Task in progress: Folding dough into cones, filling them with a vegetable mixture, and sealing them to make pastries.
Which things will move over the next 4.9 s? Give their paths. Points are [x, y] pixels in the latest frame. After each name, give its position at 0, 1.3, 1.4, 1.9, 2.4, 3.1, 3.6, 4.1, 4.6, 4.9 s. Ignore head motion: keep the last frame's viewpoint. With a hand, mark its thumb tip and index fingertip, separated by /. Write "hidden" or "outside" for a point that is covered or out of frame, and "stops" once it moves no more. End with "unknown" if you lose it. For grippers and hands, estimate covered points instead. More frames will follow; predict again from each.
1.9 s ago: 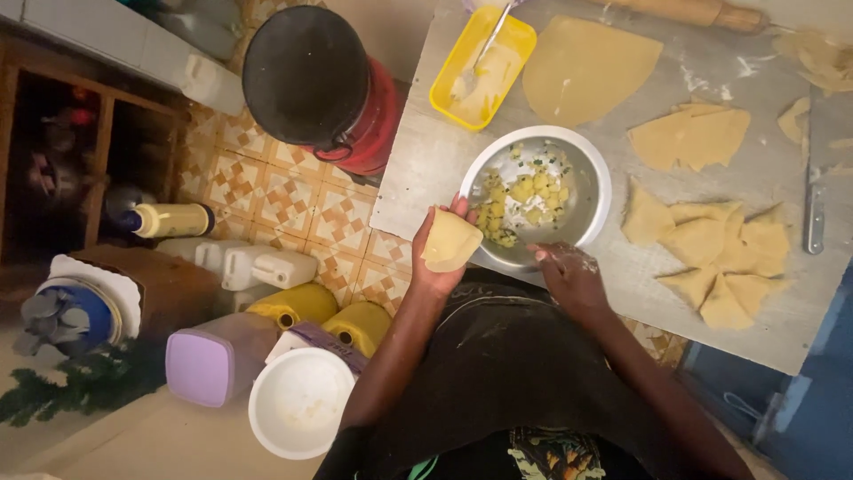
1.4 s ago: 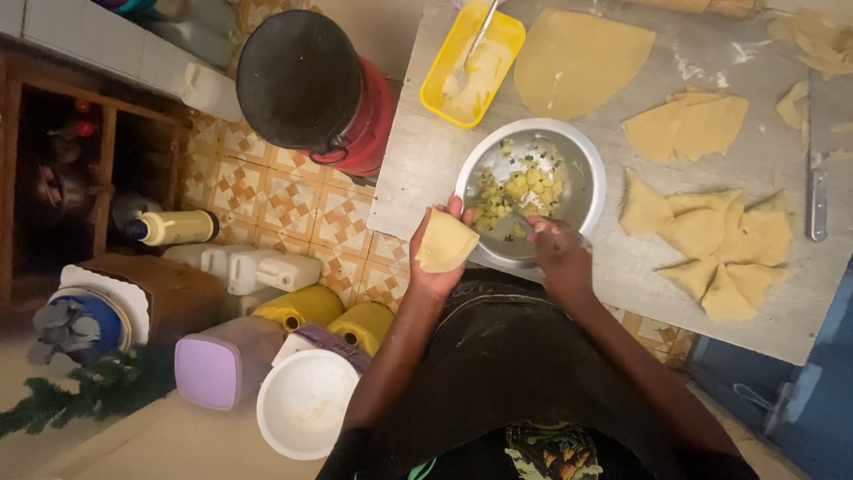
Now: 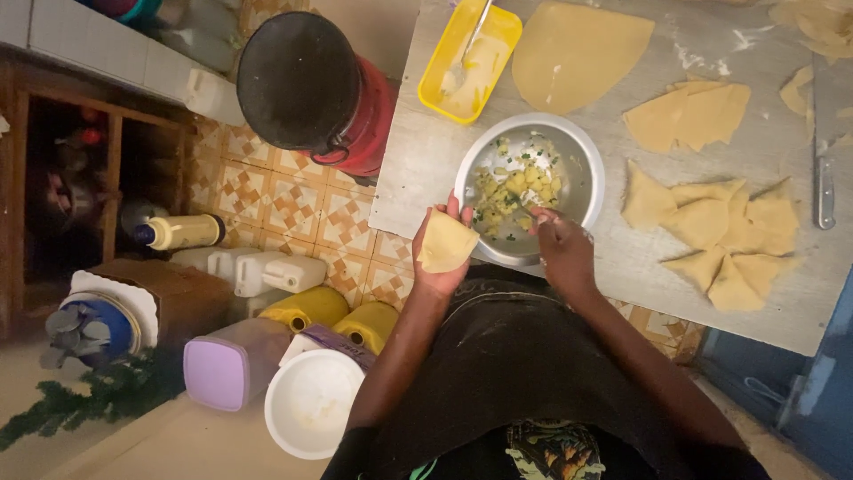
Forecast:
metal spoon: [525, 208] [533, 207] [523, 224] [543, 214] [524, 244] [549, 235] [527, 222] [508, 226] [498, 214] [505, 212]
right hand: [545, 217]/[533, 213] [561, 216]/[551, 210] [549, 230]/[540, 227] [565, 225]/[554, 218] [542, 250]/[539, 249] [561, 245]/[555, 236] [547, 246]/[538, 238] [531, 249]/[518, 231] [515, 235]/[504, 216] [526, 230]/[513, 212]

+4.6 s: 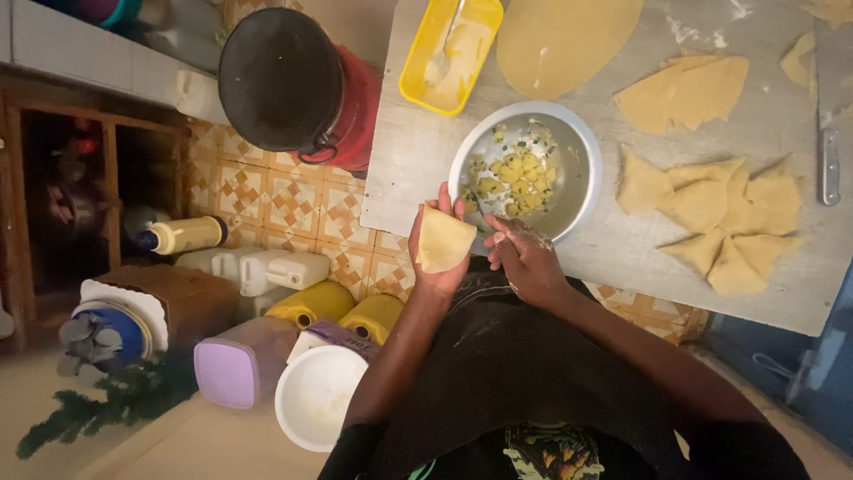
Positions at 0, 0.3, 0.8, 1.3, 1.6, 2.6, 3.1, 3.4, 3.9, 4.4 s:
dough cone pastry: [443, 240] [444, 242] [432, 239] [457, 223] [430, 202] [442, 222] [434, 231] [438, 226] [441, 231] [406, 227]
metal spoon: [484, 215] [491, 212] [534, 208] [587, 209] [585, 221] [468, 244] [470, 267] [465, 264] [479, 241] [560, 177]
metal bowl of vegetable filling: [525, 176] [525, 176] [503, 179] [485, 229] stops
left hand: [421, 211]/[432, 207] [421, 211]/[432, 206] [399, 214]/[412, 206] [457, 221]/[452, 206] [437, 188]/[436, 169] [416, 192]/[444, 186] [412, 198]/[433, 201] [413, 195]/[439, 195] [413, 195]/[431, 195] [378, 209]/[396, 200]
right hand: [502, 236]/[490, 216] [513, 230]/[500, 211] [545, 212]/[533, 198] [612, 210]/[589, 198] [618, 216]/[590, 210] [495, 283]/[483, 273] [500, 282]/[486, 273] [481, 279]/[471, 272] [503, 241]/[499, 248] [571, 190]/[571, 182]

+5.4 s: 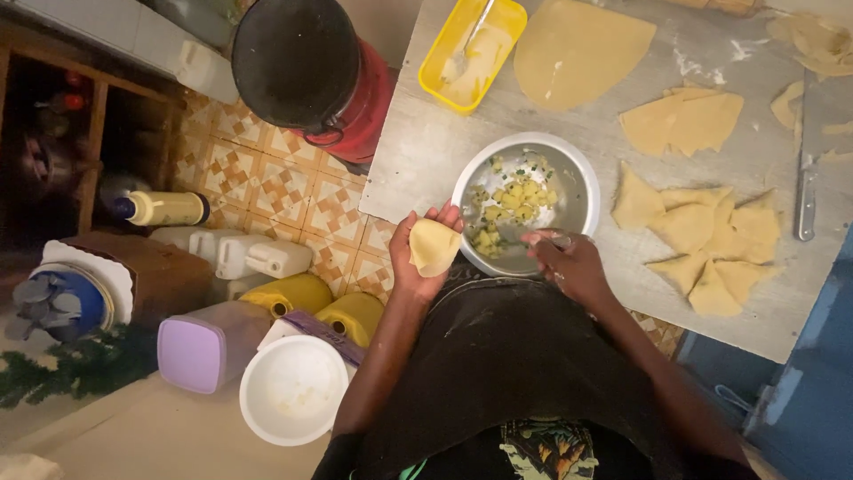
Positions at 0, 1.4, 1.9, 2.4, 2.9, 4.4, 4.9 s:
dough cone pastry: [433, 247] [421, 220] [452, 211] [461, 212] [481, 213] [469, 206] [468, 201]
metal spoon: [520, 241] [563, 203] [513, 220] [481, 227] [520, 223] [503, 225] [484, 223]
left hand: [414, 214]/[433, 210] [392, 202]/[421, 195] [428, 191]/[459, 187] [436, 184]/[467, 178] [468, 184]/[496, 186] [461, 170]/[479, 178] [461, 174]/[473, 177]
right hand: [537, 241]/[533, 241] [580, 200]/[568, 195] [540, 218]/[529, 218] [494, 259]/[483, 251] [555, 255]/[538, 237] [516, 243]/[505, 233] [496, 238]/[489, 228]

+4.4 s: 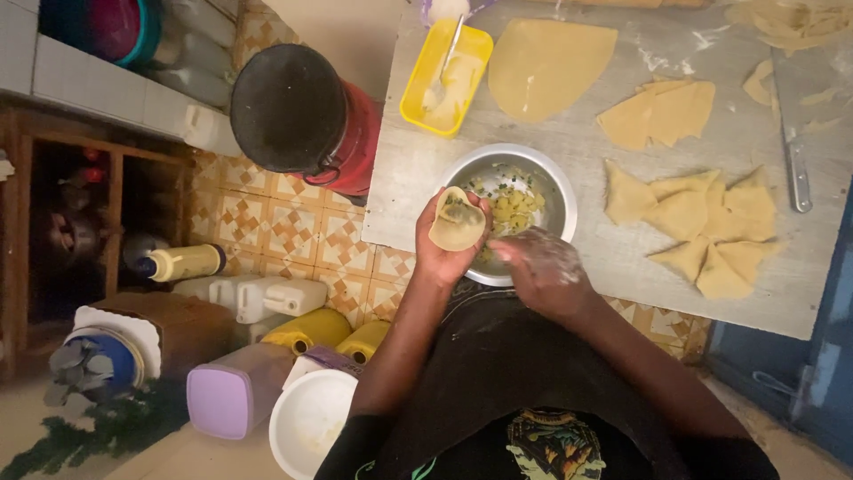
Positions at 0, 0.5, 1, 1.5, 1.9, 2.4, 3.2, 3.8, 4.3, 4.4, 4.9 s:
dough cone pastry: [457, 221] [455, 217] [436, 214] [437, 212] [454, 227] [486, 224] [551, 231] [559, 243] [578, 248] [582, 246] [607, 227]
metal spoon: [485, 235] [468, 235] [480, 230] [518, 230] [561, 244] hidden hidden hidden hidden hidden hidden
left hand: [445, 189]/[462, 194] [445, 193]/[456, 193] [421, 196]/[435, 191] [427, 194]/[448, 178] [458, 203]/[497, 182] [445, 217]/[463, 174] [540, 229]/[557, 208] [553, 247]/[565, 221] [567, 259]/[586, 226] [571, 252]/[588, 223] [597, 236]/[589, 203]
right hand: [500, 250]/[489, 242] [482, 248]/[474, 239] [526, 257]/[518, 251] [514, 240]/[523, 230] [479, 231]/[479, 200] [497, 214]/[497, 195] [565, 222]/[569, 206] [567, 231]/[568, 212] [584, 239]/[591, 213] [590, 239]/[594, 211] [639, 218]/[622, 203]

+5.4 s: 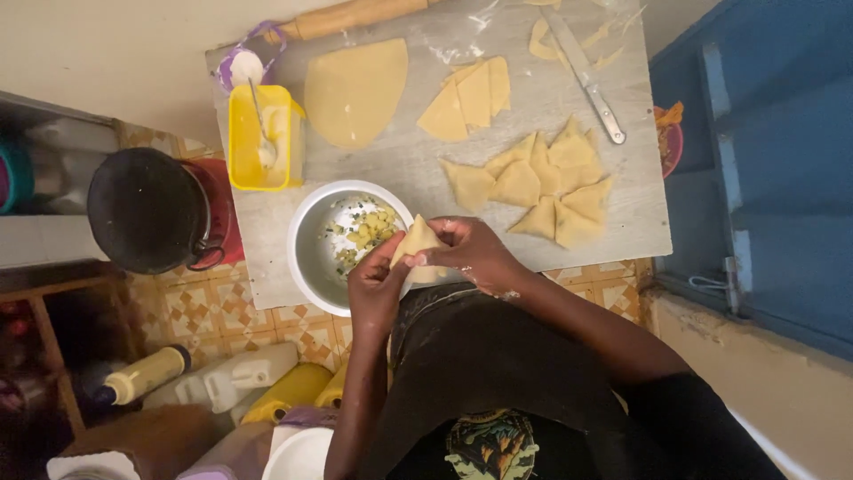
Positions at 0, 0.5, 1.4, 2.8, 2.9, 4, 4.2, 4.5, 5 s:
dough cone pastry: [421, 248] [409, 248] [402, 258] [375, 276] [373, 277] [387, 298] [395, 293] [450, 234] [470, 224]
left hand: [408, 258]/[395, 230] [400, 255]/[389, 236] [402, 264]/[389, 240] [383, 274]/[370, 254] [381, 274]/[369, 254] [403, 289]/[395, 268] [420, 290]/[407, 263] [426, 293]/[419, 261] [340, 298]/[345, 283]
right hand: [409, 260]/[406, 232] [414, 256]/[412, 228] [444, 237]/[434, 210] [561, 201]/[557, 184] [558, 210]/[558, 197] [448, 253]/[428, 234] [422, 290]/[415, 262] [471, 237]/[471, 214] [489, 249]/[488, 228]

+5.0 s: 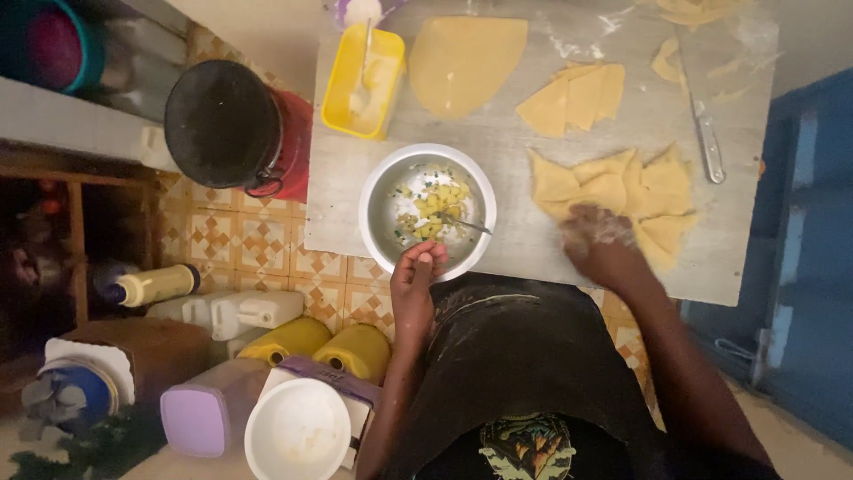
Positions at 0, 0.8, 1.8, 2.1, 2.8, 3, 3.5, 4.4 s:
dough cone pastry: [581, 213] [547, 212] [547, 212] [547, 212] [547, 212] [547, 212] [547, 212] hidden
flat dough wedge: [544, 109] [544, 103] [456, 133] stops
flat dough wedge: [582, 99] [582, 99] [510, 98] [468, 100] stops
flat dough wedge: hidden hidden [596, 86] [596, 86] [611, 53] [533, 111] [497, 118] [476, 156]
left hand: [424, 254]/[430, 241] [363, 275]/[370, 264] [358, 259]/[368, 248] [361, 258]/[370, 247] [359, 249]/[366, 240] [359, 244]/[368, 234] [352, 258]/[360, 247] [370, 250]/[383, 238]
right hand: [567, 247]/[570, 228] [554, 114]/[611, 76] [520, 84]/[522, 86] [557, 95]/[565, 75] [625, 59]/[629, 45] [534, 106]/[551, 84] [509, 148]/[508, 134] [508, 141]/[503, 134]

